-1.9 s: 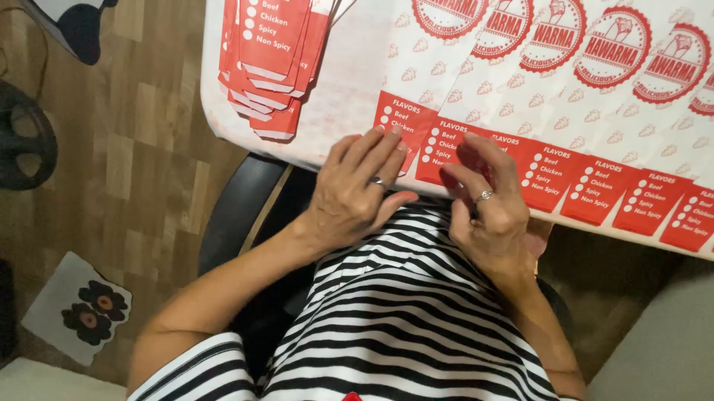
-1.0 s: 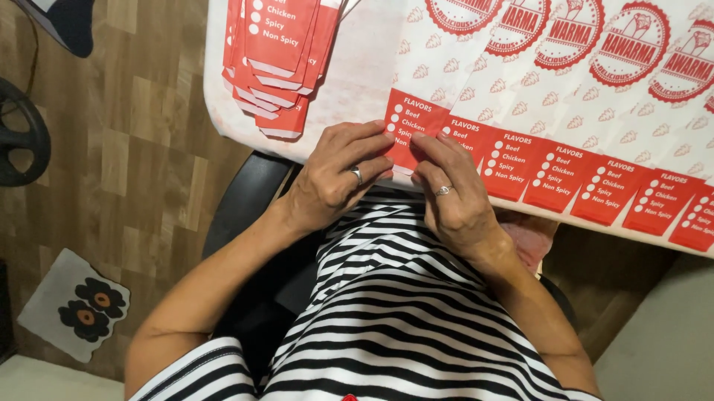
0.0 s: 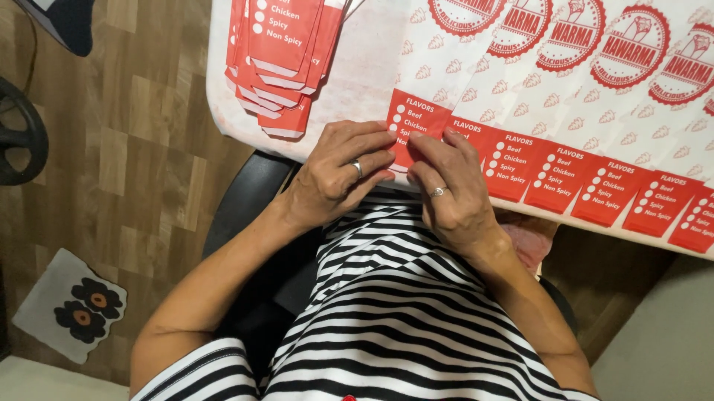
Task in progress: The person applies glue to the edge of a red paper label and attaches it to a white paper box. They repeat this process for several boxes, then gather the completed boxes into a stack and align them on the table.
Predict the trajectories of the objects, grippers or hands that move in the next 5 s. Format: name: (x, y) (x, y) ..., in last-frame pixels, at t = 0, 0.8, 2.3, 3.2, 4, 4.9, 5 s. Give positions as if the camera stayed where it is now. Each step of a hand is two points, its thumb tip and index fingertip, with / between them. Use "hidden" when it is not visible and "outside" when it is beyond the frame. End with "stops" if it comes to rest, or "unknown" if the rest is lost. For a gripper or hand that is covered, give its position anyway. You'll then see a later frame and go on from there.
red and white shawarma paper bag: (443, 61) (439, 67) (454, 47) stops
red and white shawarma paper bag: (284, 22) (284, 22) (312, 1) (365, 38) (391, 49) (373, 56) (373, 54)
left hand: (396, 171)/(394, 157) (395, 171)/(388, 169) (269, 40)/(278, 60) (374, 142)/(372, 95) (354, 171)/(355, 123) (336, 161)/(337, 147) (334, 159)/(339, 147)
right hand: (406, 173)/(413, 167) (407, 173)/(415, 174) (417, 169)/(415, 153) (411, 169)/(412, 149) (395, 168)/(387, 153) (348, 164)/(351, 156) (350, 165)/(354, 159)

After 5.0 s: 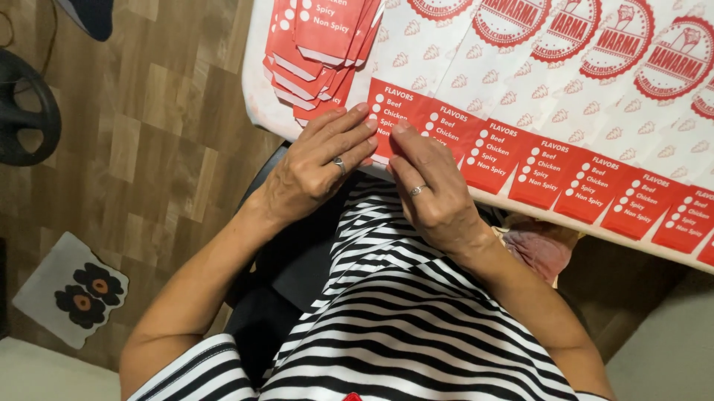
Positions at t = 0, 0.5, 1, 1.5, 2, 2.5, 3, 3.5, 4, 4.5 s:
red and white shawarma paper bag: (418, 52) (418, 54) outside stops
left hand: (372, 156)/(376, 144) (376, 150)/(373, 148) (375, 138)/(379, 133) (441, 215)/(436, 177) outside outside outside outside outside outside
right hand: (388, 162)/(392, 157) (387, 154)/(396, 154) (399, 151)/(406, 151) (503, 187)/(527, 166) outside outside outside outside outside outside

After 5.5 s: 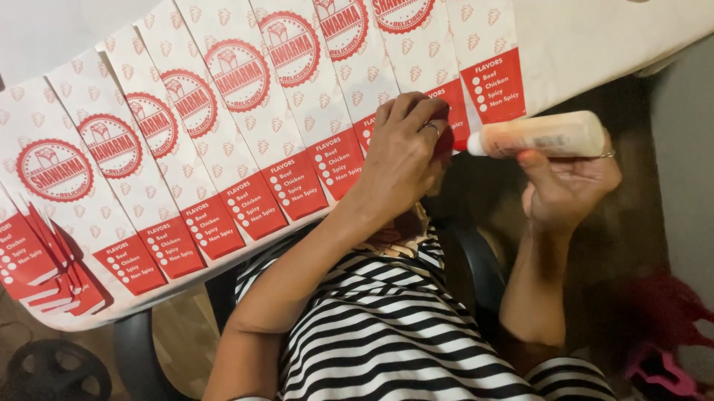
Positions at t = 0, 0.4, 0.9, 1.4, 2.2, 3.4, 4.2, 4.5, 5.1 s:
glue bottle with red tip: (539, 137) (564, 134) (523, 142) (551, 140) (566, 51) stops
left hand: (445, 154)/(442, 128) (450, 147)/(441, 125) (429, 142)/(440, 130) (393, 147)/(393, 153) (387, 161)/(393, 153) (377, 187)/(366, 190) (378, 171)/(374, 168) (431, 160)/(430, 151) (442, 158)/(438, 148)
right hand: (528, 151)/(562, 130) (551, 138)/(583, 130) (512, 152)/(546, 137) (542, 154)/(574, 137) (589, 31)/(606, 19) outside (602, 39)/(634, 18) (474, 141)/(476, 130) (461, 143)/(460, 139)

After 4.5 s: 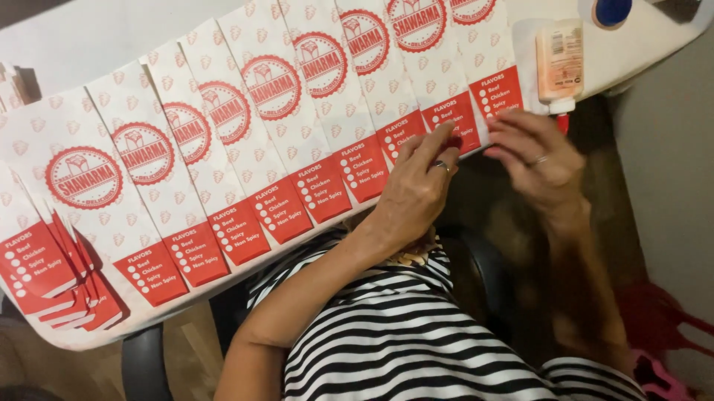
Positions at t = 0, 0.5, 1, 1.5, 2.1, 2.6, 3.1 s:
left hand: (453, 158)/(451, 150) (459, 158)/(456, 149) (453, 149)/(447, 154) (448, 153)/(444, 149) (441, 162)/(453, 140) (502, 126)/(502, 122) (502, 123)/(496, 130)
right hand: (489, 141)/(492, 130) (478, 143)/(476, 139) (473, 137)/(477, 137) (466, 129)/(479, 121) (501, 118)/(504, 115) (526, 123)/(527, 109) (532, 122)/(530, 115)

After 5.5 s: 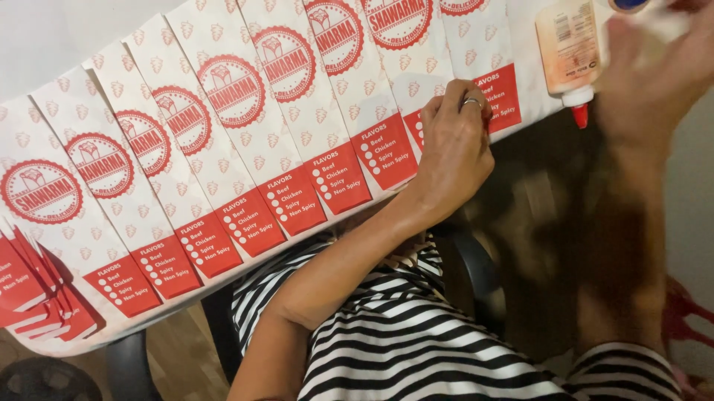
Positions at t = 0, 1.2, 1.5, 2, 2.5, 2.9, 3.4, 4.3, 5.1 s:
red and white shawarma paper bag: (108, 186) (108, 186) (108, 186) (108, 186) (108, 186) (108, 186) (108, 186) (108, 186) (124, 192)
bunch of shawarma paper bags: (243, 120) (243, 120) (243, 120) (243, 120) (243, 120) (243, 120) (243, 120) (243, 120) (265, 134)
left hand: (468, 131)/(484, 118) (472, 126)/(482, 116) (465, 141)/(484, 124) (335, 193)/(333, 180) (402, 178)/(392, 170) (457, 150)/(446, 147) (447, 151)/(445, 133) (425, 157)/(435, 140) (135, 221)/(104, 211)
right hand: (623, 20)/outside (506, 104)/(525, 90) (532, 101)/(524, 86) (518, 130)/(525, 133) (538, 105)/(542, 108) (697, 16)/outside (461, 130)/(499, 86) (457, 135)/(501, 84) (456, 55)/(481, 41)

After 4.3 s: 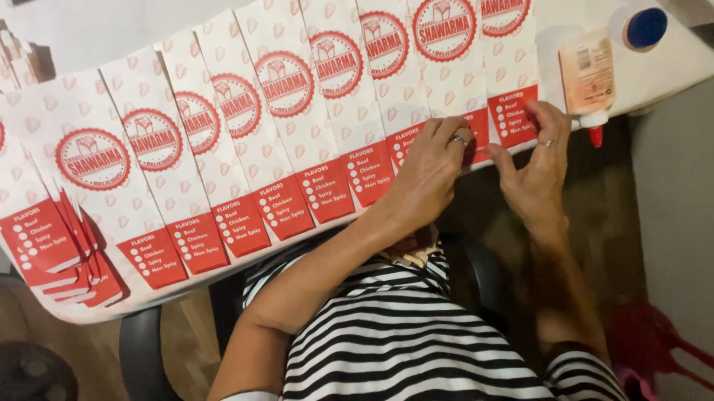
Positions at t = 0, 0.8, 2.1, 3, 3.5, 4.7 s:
red and white shawarma paper bag: (161, 160) (179, 163) hidden hidden hidden hidden
bunch of shawarma paper bags: (293, 114) (318, 121) (263, 134) (255, 131) (251, 139) (261, 130)
left hand: (454, 161)/(466, 145) (188, 192)/(163, 178) (212, 165)/(145, 149) (249, 180)/(175, 141) (212, 171)/(174, 143) (223, 163)/(172, 139)
right hand: (487, 142)/(534, 99) (491, 71)/(512, 62) (312, 155)/(330, 96) (262, 156)/(285, 86) (266, 153)/(281, 96) (294, 150)/(302, 95)

